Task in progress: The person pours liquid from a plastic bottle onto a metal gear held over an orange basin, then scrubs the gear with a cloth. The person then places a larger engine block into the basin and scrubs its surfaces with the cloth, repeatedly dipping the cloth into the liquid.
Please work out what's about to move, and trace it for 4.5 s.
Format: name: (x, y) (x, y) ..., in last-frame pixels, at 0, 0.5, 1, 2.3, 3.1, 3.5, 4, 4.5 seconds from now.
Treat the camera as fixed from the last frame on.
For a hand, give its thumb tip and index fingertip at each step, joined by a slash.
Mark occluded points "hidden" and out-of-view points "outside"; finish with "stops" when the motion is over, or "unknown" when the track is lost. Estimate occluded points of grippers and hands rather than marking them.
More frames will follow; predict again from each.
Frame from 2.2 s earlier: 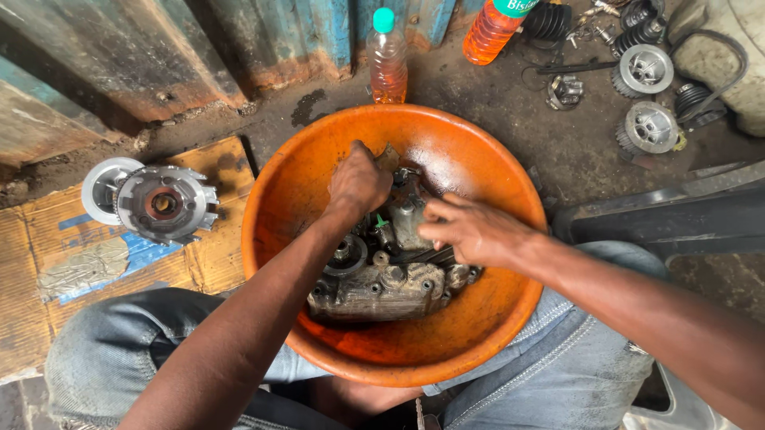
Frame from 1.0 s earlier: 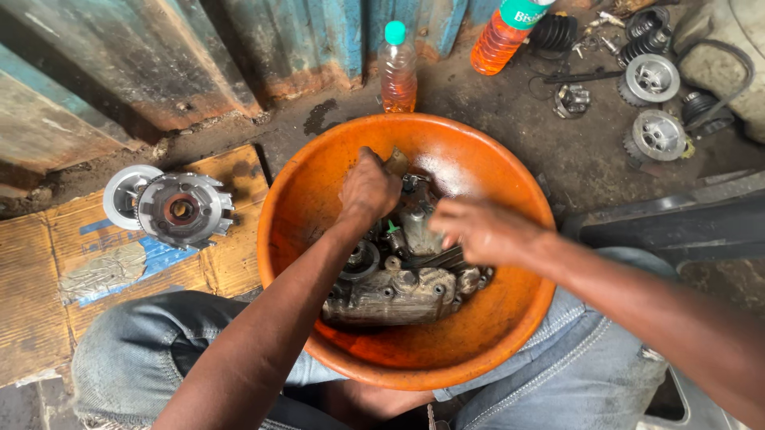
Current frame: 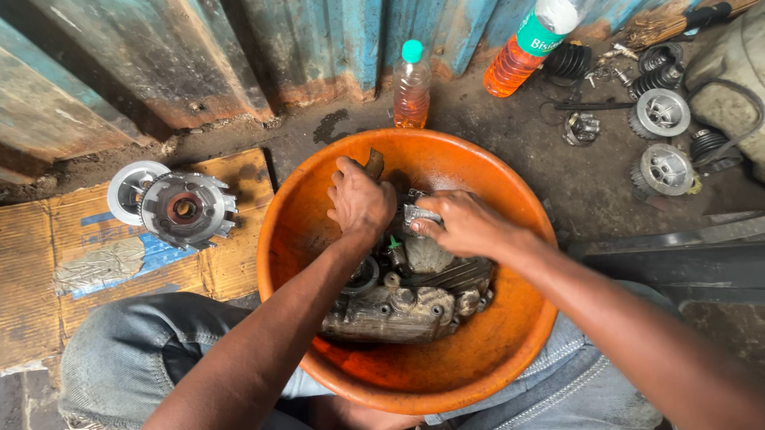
tan and red sandpaper piece: (374, 164) (384, 165) (390, 171) (405, 178) stops
small grey printed sandpaper piece: (420, 216) (430, 220) (434, 219) (438, 218) (434, 216) (429, 221) (429, 217) (426, 206)
left hand: (386, 187)/(351, 166) (390, 190)/(357, 165) (394, 195)/(365, 167) (402, 189)/(392, 176) (412, 188)/(388, 181) (411, 188)/(387, 181) (403, 199)/(387, 179) (401, 193)/(391, 175)
right hand: (414, 226)/(418, 205) (420, 230)/(430, 218) (430, 230)/(440, 226) (424, 226)/(444, 214) (424, 229)/(441, 215) (414, 232)/(427, 212) (425, 230)/(433, 233) (418, 222)/(436, 224)

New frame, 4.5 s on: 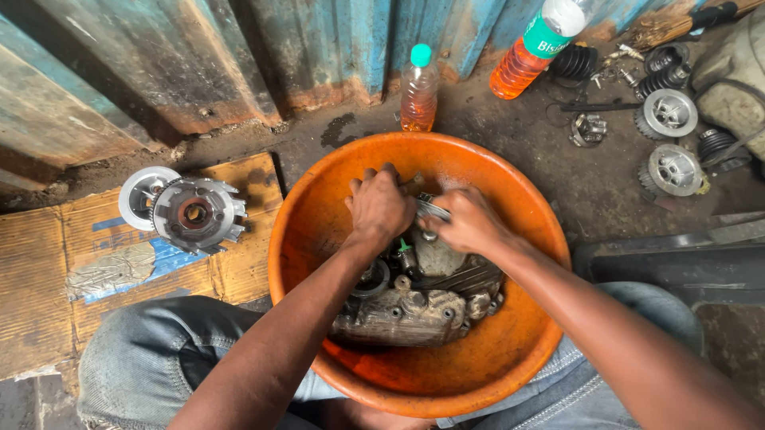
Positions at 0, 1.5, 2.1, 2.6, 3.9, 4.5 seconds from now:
tan and red sandpaper piece: (411, 186) (427, 232) (416, 220) (435, 225) (426, 226) (426, 210)
small grey printed sandpaper piece: (432, 210) (444, 194) stops
left hand: (408, 197)/(397, 179) (430, 234)/(407, 216) (416, 218)/(396, 195) (433, 229)/(409, 210) (419, 223)/(399, 199) (411, 203)/(398, 180)
right hand: (424, 226)/(442, 228) (435, 227)/(438, 224) (431, 216)/(429, 208) (429, 227)/(437, 218) (418, 227)/(438, 226) (427, 216)/(429, 211)

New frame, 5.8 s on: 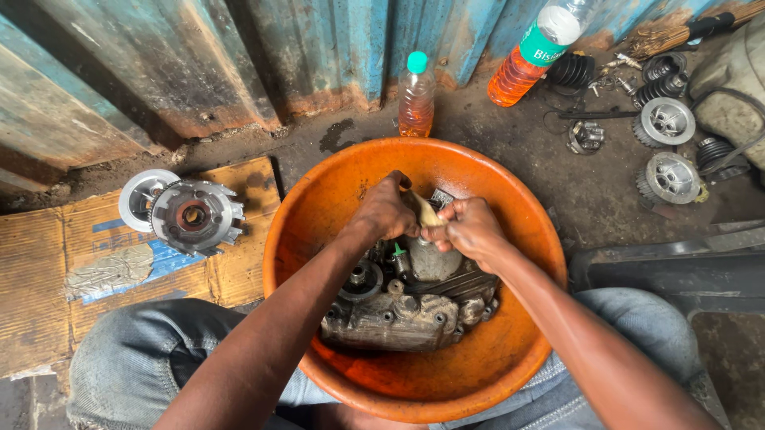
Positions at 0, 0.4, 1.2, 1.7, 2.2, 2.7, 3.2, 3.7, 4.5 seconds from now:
tan and red sandpaper piece: (427, 214) (429, 215) (455, 171) (447, 190) (440, 231) (441, 206) (472, 228) (457, 236) (459, 245)
left hand: (416, 232)/(407, 184) (419, 230)/(410, 186) (437, 234)/(395, 171) (416, 209)/(395, 166) (386, 244)/(381, 239) (390, 236)/(386, 235) (401, 229)/(397, 224) (410, 217)/(408, 214) (405, 221)/(403, 214)
right hand: (428, 232)/(441, 225) (428, 235)/(443, 226) (458, 189)/(471, 185) (454, 207)/(455, 193) (440, 240)/(445, 236) (442, 197)/(441, 204) (473, 220)/(486, 225) (458, 221)/(472, 201) (465, 243)/(472, 225)

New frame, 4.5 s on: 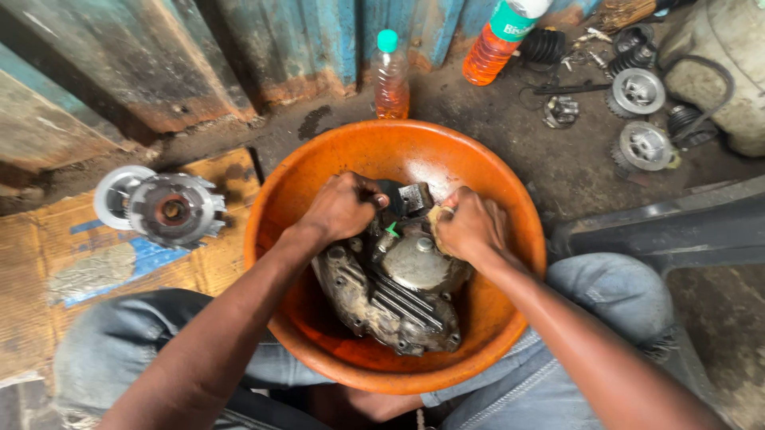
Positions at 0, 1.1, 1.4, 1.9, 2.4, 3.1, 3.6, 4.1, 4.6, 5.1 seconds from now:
tan and red sandpaper piece: (439, 222) (441, 237) (441, 241) (424, 225) (417, 226) (419, 229) (415, 224) (412, 219) (422, 233) (430, 240)
left hand: (384, 200)/(382, 194) (371, 205)/(383, 196) (372, 205)/(384, 198) (373, 209)/(383, 201) (371, 211)/(384, 198) (375, 211)/(385, 199) (372, 205)/(382, 192) (376, 203)/(380, 194) (375, 200)/(377, 194) (370, 206)/(377, 195)
right hand: (444, 219)/(451, 201) (404, 236)/(443, 256) (437, 229)/(441, 230) (429, 219)/(432, 231) (436, 236)/(437, 252) (435, 250)/(446, 257) (436, 257)/(447, 262) (431, 237)/(432, 243) (440, 241)/(439, 252) (448, 250)/(443, 248)

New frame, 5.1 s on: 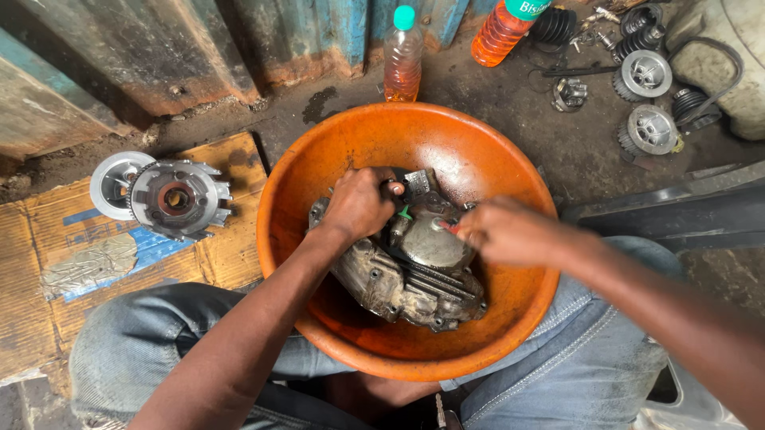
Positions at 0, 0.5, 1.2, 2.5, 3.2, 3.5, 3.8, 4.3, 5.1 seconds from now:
small grey printed sandpaper piece: (420, 182) (420, 182) hidden (439, 191) (442, 183) (425, 186) (434, 191) hidden hidden
right hand: (470, 236)/(463, 235) (391, 147)/(396, 149) (426, 179)/(406, 176) (429, 195)/(443, 184) (426, 195)/(434, 181) (423, 195)/(415, 183) (433, 194)/(427, 190) (447, 221)/(422, 223) (445, 208)/(417, 206)

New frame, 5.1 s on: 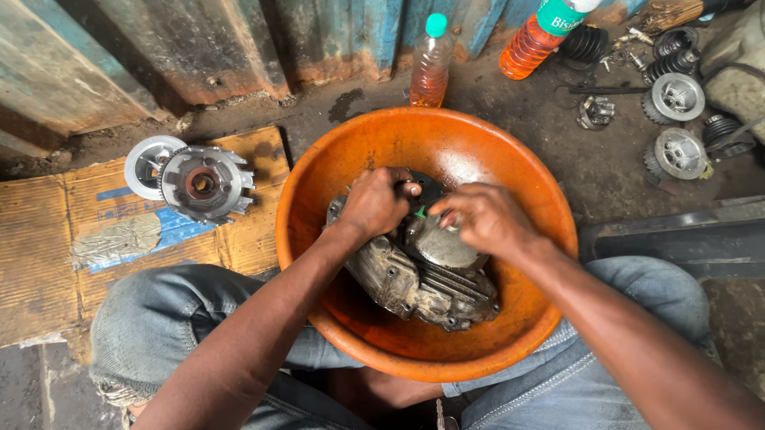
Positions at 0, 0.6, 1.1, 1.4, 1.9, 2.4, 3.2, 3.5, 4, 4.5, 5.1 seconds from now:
small grey printed sandpaper piece: hidden hidden hidden hidden (423, 232) (410, 242) (425, 244) (428, 244) (435, 216) hidden hidden
right hand: (462, 214)/(434, 210) (454, 228)/(424, 224) (450, 230)/(421, 228) (467, 217)/(439, 208) (444, 229)/(440, 227) (424, 239)/(430, 243) (434, 234)/(431, 238) (424, 236)/(435, 233) (448, 217)/(440, 211) (472, 217)/(445, 209) (466, 217)/(440, 213)

